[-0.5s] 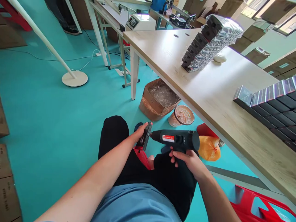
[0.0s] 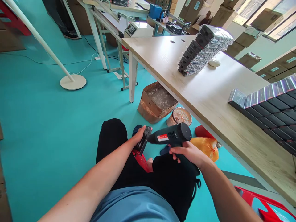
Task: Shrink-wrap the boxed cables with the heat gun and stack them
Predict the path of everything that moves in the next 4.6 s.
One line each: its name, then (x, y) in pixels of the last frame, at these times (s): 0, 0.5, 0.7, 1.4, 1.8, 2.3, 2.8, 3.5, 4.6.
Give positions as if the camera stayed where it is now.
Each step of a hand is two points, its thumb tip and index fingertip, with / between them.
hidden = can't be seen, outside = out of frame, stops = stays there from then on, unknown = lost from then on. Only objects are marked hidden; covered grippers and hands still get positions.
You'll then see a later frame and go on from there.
black heat gun: (175, 136) (180, 150) (184, 154) (179, 143) (182, 147) (192, 143) (178, 144) (192, 145) (181, 135)
black boxed cable in shrink film: (143, 141) (142, 134) (142, 132) (143, 135) (143, 130) (146, 135) (144, 131) (145, 130) (142, 133)
right hand: (169, 147)/(170, 148) (175, 163)/(172, 162) (180, 165)/(174, 161) (175, 152)/(170, 150) (178, 156)/(173, 153) (186, 149)/(181, 146) (172, 155)/(169, 156) (187, 152)/(180, 149) (174, 147)/(172, 149)

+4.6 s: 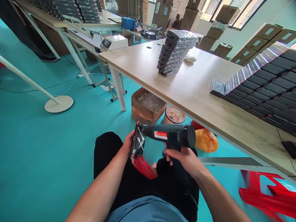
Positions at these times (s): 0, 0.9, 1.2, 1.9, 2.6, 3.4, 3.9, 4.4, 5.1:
black heat gun: (172, 136) (179, 124) (173, 137) (173, 142) (171, 154) (172, 150) (178, 148) (168, 145) (184, 151)
black boxed cable in shrink film: (138, 141) (138, 139) (137, 139) (136, 136) (136, 137) (131, 136) (134, 136) (129, 134) (133, 134)
left hand: (136, 131)/(142, 134) (134, 130)/(142, 133) (134, 130)/(142, 132) (130, 127)/(140, 127) (129, 128)/(138, 127) (128, 130)/(131, 132) (125, 131)/(129, 131) (125, 131)/(129, 130) (128, 132)/(133, 127)
right hand: (167, 150)/(167, 152) (175, 139)/(174, 137) (171, 152)/(172, 152) (170, 158)/(170, 161) (168, 167)/(168, 170) (170, 162)/(167, 164) (169, 157)/(167, 158) (165, 157)/(165, 162) (182, 162)/(176, 159)

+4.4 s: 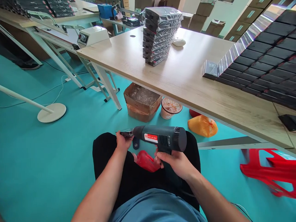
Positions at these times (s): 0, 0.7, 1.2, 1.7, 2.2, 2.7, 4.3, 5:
black heat gun: (163, 139) (180, 143) (182, 150) (174, 144) (171, 126) (162, 120) (163, 137) (153, 155)
black boxed cable in shrink film: (126, 133) (129, 132) (133, 134) (136, 137) (139, 141) hidden (137, 138) (134, 136)
left hand: (122, 131)/(126, 129) (124, 131)/(129, 125) (128, 133)/(130, 130) (132, 135)/(134, 131) (136, 137)/(136, 134) unknown
right hand: (161, 152)/(162, 157) (178, 154)/(173, 151) (178, 164)/(173, 160) (170, 156)/(166, 154) (167, 138)/(166, 137) (159, 137)/(161, 136) (161, 152)/(162, 152) (158, 170)/(159, 170)

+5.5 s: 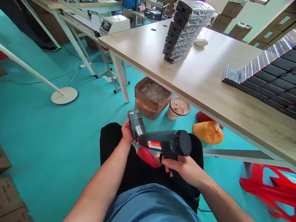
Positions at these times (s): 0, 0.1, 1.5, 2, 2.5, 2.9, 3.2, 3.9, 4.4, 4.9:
black heat gun: (167, 144) (162, 148) (172, 139) (170, 143) (174, 136) (170, 137) (185, 137) (187, 145) (183, 148) (187, 151)
left hand: (129, 119)/(138, 117) (129, 119)/(138, 117) (135, 121)/(144, 119) (128, 121)/(133, 119) (127, 121)/(132, 119) (129, 121)/(132, 120) (129, 121)/(132, 119) (133, 125)/(135, 121) stops
right hand: (161, 159)/(164, 164) (161, 160)/(163, 164) (171, 156)/(173, 156) (166, 155)/(164, 156) (163, 147)/(165, 153) (166, 149)/(164, 151) (181, 147)/(175, 145) (184, 157)/(178, 153) (181, 161)/(177, 159) (183, 164)/(178, 161)

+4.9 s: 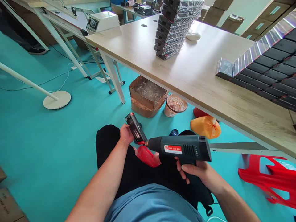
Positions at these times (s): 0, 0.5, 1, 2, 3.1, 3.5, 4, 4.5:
black heat gun: (184, 149) (191, 141) (194, 137) (182, 131) (169, 135) (191, 136) (184, 131) (188, 128)
black boxed cable in shrink film: (136, 128) (139, 128) (143, 127) (144, 129) (138, 126) (142, 125) stops
left hand: (129, 124)/(133, 121) (134, 127)/(136, 122) (140, 131)/(139, 125) (140, 131)/(143, 125) (139, 129)/(142, 124) stops
right hand: (180, 163)/(175, 161) (185, 152)/(180, 149) (189, 146)/(184, 144) (173, 144)/(171, 144) (166, 149)/(166, 151) (185, 145)/(184, 143) (176, 141)/(173, 141) (178, 137)/(177, 139)

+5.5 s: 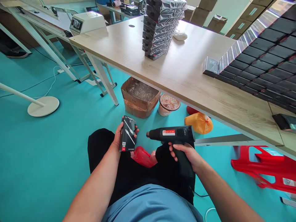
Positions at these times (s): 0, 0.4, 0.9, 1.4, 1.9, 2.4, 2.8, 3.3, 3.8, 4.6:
black heat gun: (176, 136) (163, 139) (165, 122) (159, 141) (164, 135) (165, 134) (173, 134) (171, 138) (167, 130) (160, 137)
black boxed cable in shrink film: (128, 134) (131, 134) (133, 135) (130, 133) (127, 131) (126, 130) (126, 129) (127, 129) (136, 130) hidden
right hand: (172, 144)/(170, 144) (165, 154)/(167, 154) (158, 138)/(160, 137) (159, 155)/(158, 157) (157, 150)/(157, 153) (161, 147)/(159, 145) (170, 146)/(168, 144) (169, 152)/(167, 150) (160, 144)/(160, 146) (162, 155)/(161, 155)

